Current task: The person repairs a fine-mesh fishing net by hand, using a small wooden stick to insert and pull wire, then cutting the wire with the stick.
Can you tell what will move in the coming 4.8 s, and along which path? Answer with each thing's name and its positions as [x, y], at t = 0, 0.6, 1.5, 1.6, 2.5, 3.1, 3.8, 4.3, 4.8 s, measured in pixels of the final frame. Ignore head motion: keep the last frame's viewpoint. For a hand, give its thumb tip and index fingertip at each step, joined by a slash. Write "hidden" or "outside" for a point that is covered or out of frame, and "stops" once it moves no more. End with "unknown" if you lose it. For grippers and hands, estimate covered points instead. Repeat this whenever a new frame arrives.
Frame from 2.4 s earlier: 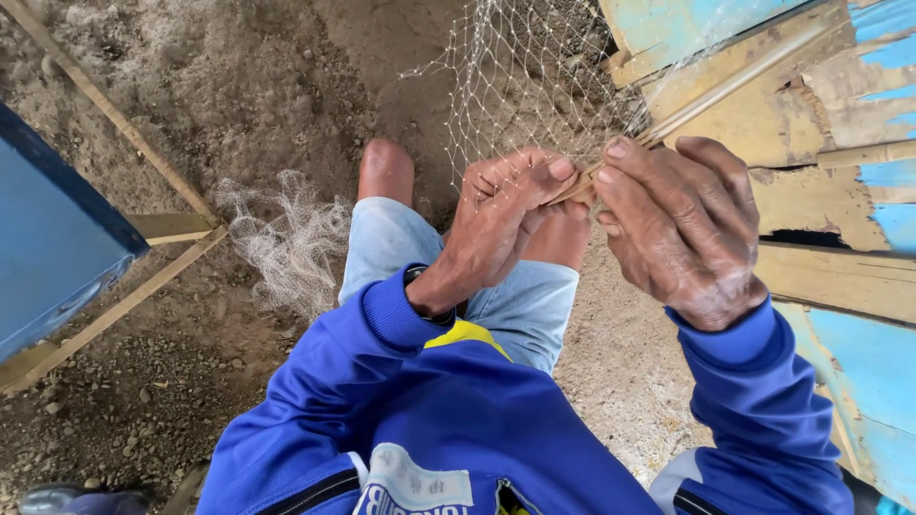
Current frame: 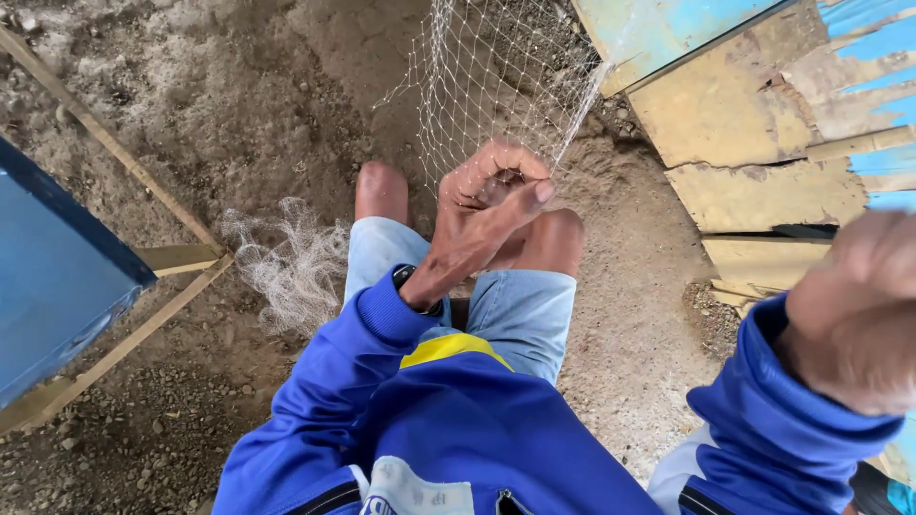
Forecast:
white fine-mesh fishing net: [504, 79] [522, 91] [543, 113] [542, 113] [542, 108] [529, 106] [558, 97] [581, 84] [592, 76]
small wooden netting stick: hidden [691, 426] [529, 434] [531, 424] [524, 342] [584, 289] [591, 252] [589, 254] [599, 261]
left hand: [550, 197]/[547, 188] [561, 199]/[559, 190] [568, 216]/[569, 201] [569, 220]/[571, 205] [564, 212]/[562, 214] [562, 212]/[561, 212] [592, 176]/[592, 175] [484, 200]/[497, 152] [533, 128]/[550, 102]
right hand: outside [733, 415]/[719, 395] [528, 379]/[516, 373] [534, 370]/[519, 367] [514, 306]/[501, 302] [606, 303]/[607, 251] [621, 194]/[624, 196] [602, 193]/[611, 196] [594, 213]/[612, 208]

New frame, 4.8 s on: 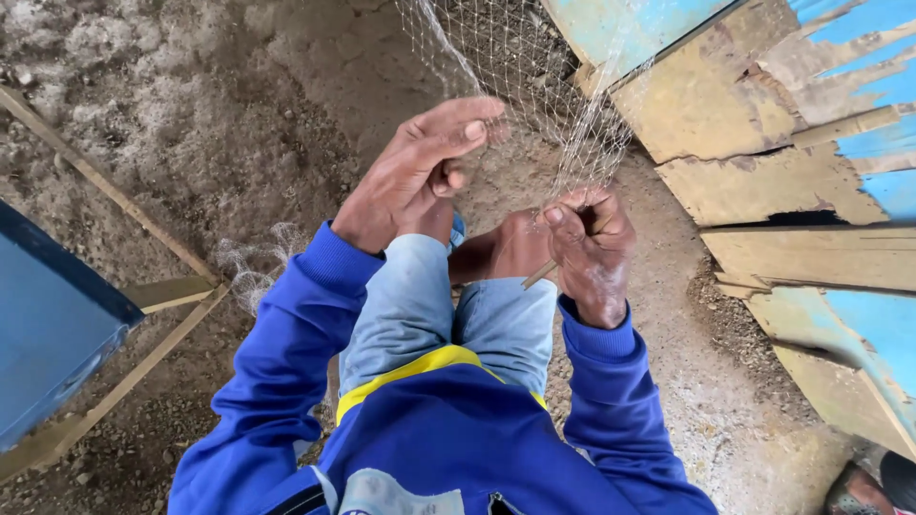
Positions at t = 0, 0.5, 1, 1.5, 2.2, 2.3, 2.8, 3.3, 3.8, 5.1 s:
white fine-mesh fishing net: [530, 79] [523, 88] [507, 93] [509, 89] [523, 91] [528, 92] [520, 85] [497, 92] [478, 89] [475, 95]
small wooden netting stick: [558, 262] [551, 264] [548, 262] [550, 240] [554, 248] [553, 251] [553, 267] [553, 281] [552, 294] [639, 310]
left hand: [473, 136]/[492, 108] [497, 162]/[508, 139] [485, 172]/[497, 159] [474, 181]/[479, 182] [502, 196]/[502, 189] [508, 197]/[510, 184] [525, 170]/[534, 150] [487, 168]/[497, 157] [496, 187]/[502, 185] [498, 189]/[507, 188]
right hand: [549, 215]/[566, 208] [543, 215]/[560, 208] [544, 199]/[554, 191] [588, 157]/[573, 155] [523, 188]/[526, 182] [521, 192]/[526, 186] [511, 206]/[512, 201] [498, 208]/[503, 199] [568, 242]/[556, 216] [654, 304]/[651, 285]

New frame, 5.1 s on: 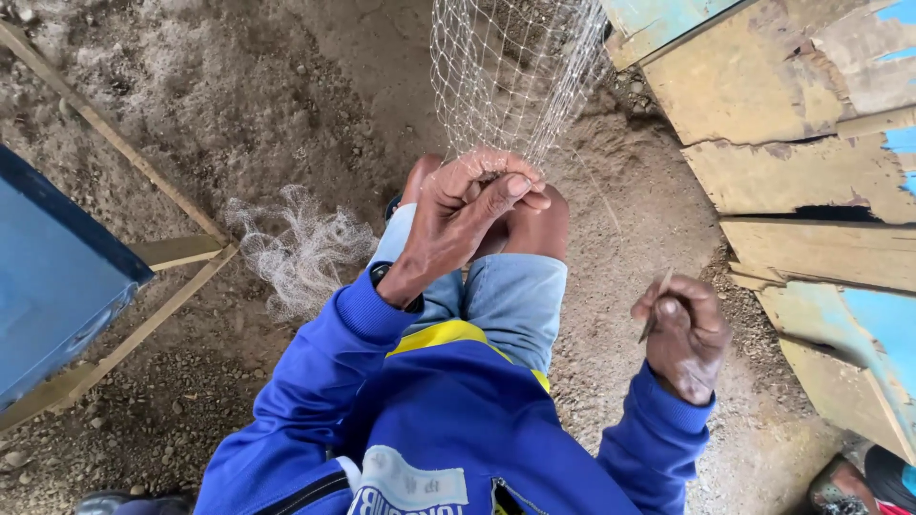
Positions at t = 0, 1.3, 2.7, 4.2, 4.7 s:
white fine-mesh fishing net: [512, 79] [558, 94] [464, 49] [496, 77] [504, 79]
small wooden netting stick: [655, 306] [573, 209] [766, 165] [604, 300] [614, 299]
left hand: [530, 181]/[539, 180] [556, 207]/[565, 209] [471, 166]/[478, 154] [492, 174]/[505, 173] [493, 170]/[501, 160]
right hand: [672, 301]/[670, 282] [584, 208]/[593, 184] [868, 143]/[884, 92] [625, 264]/[615, 259] [626, 266]/[611, 259]

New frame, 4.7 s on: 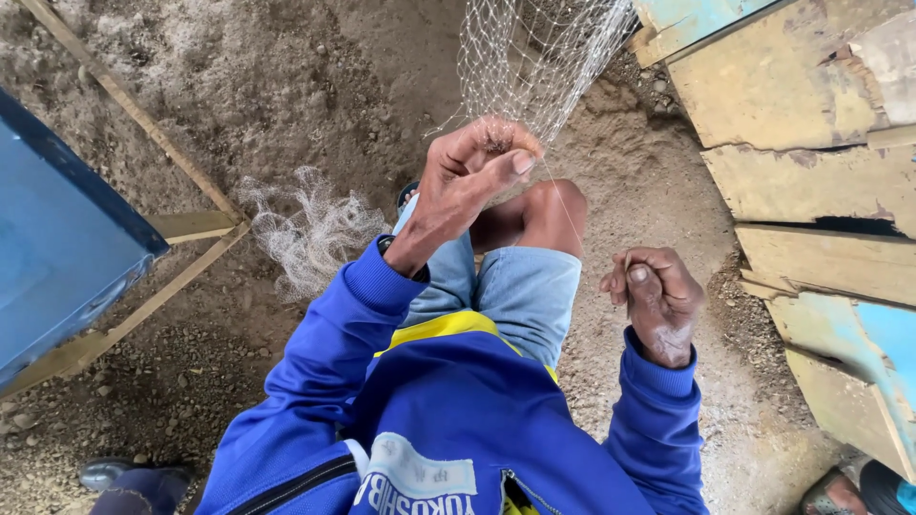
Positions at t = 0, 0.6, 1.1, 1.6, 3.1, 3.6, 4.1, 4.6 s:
white fine-mesh fishing net: [535, 64] [527, 65] [526, 67] [534, 69] [531, 74] [514, 56] stops
small wooden netting stick: [627, 298] [610, 261] [613, 261] [603, 279] [551, 299] [548, 241] [545, 167] [530, 144]
left hand: [517, 158]/[525, 148] [520, 149]/[528, 146] [518, 147]/[526, 150] [530, 165]/[529, 150] [541, 175]/[535, 176] [527, 175]/[521, 173] [527, 182]/[520, 183] [518, 167]/[514, 167]
right hand: [642, 265]/[626, 257] [623, 266]/[608, 248] [628, 268]/[614, 254] [628, 290]/[600, 276] [560, 307]/[543, 282] [599, 188]/[600, 179] [547, 164]/[550, 154] [540, 165]/[545, 160]

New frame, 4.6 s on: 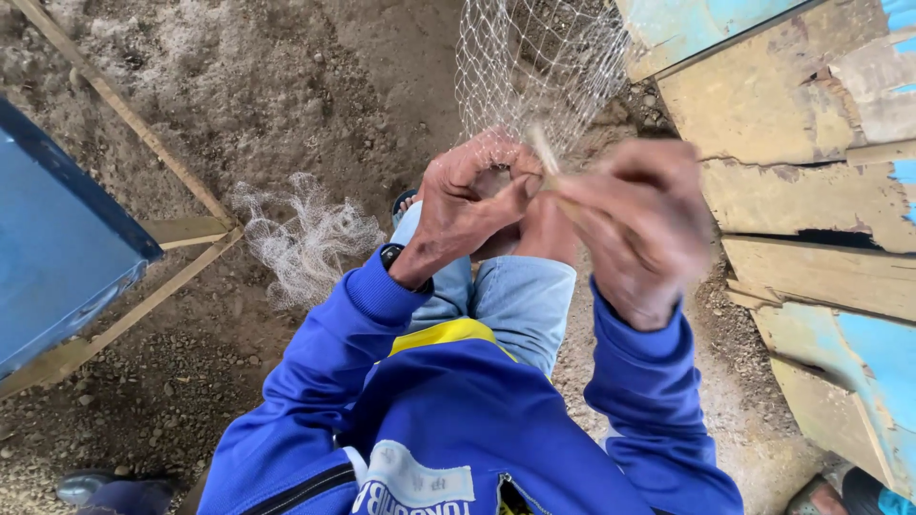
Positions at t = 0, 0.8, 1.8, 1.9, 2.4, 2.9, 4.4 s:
white fine-mesh fishing net: [537, 72] [539, 75] [567, 92] [569, 95] [579, 105] [571, 98] [543, 93]
small wooden netting stick: [550, 160] [667, 127] hidden hidden hidden hidden hidden
left hand: [537, 182]/[533, 182] [537, 199]/[536, 178] [562, 200]/[557, 194] [559, 204]/[549, 202] [551, 226]/[560, 210] [554, 210]/[554, 203] [536, 192]/[533, 201]
right hand: [559, 181]/[565, 176] [601, 170]/[594, 171] [546, 346]/[533, 330] [528, 345]/[517, 325] [508, 337]/[491, 303] [545, 344]/[531, 325] [640, 348]/[624, 327]

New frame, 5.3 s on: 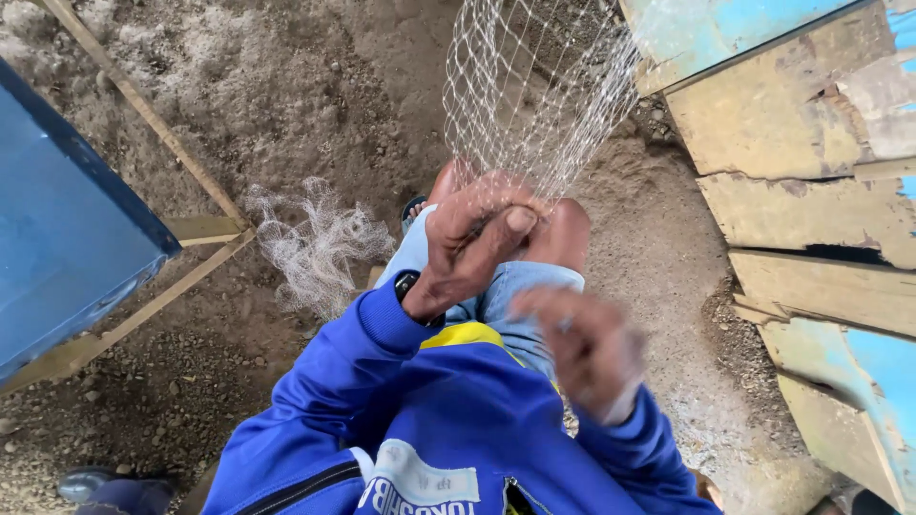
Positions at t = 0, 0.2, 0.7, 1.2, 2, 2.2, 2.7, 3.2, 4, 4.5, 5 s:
white fine-mesh fishing net: [537, 89] [533, 86] [533, 89] [539, 92] [557, 97] [551, 92] [534, 87] [542, 91] [522, 88] [524, 74] [529, 76]
small wooden netting stick: hidden hidden hidden hidden [553, 218] [514, 286] [756, 427] [813, 403] [805, 394] hidden hidden
left hand: [528, 217]/[543, 215] [536, 205]/[548, 200] [528, 202]/[543, 198] [533, 203]/[546, 196] [556, 206]/[566, 191] [541, 195]/[552, 182] [534, 202]/[537, 185] [538, 206]/[539, 203] [525, 204]/[522, 195] [529, 197]/[534, 180] [530, 201]/[534, 184]
right hand: [549, 317]/[529, 324] [576, 227]/[583, 221] [572, 219]/[575, 214] [579, 215]/[581, 209] [556, 218]/[574, 195] [497, 311]/[482, 336] outside/[898, 477] [883, 409]/[906, 399] [823, 460]/[866, 427] unknown

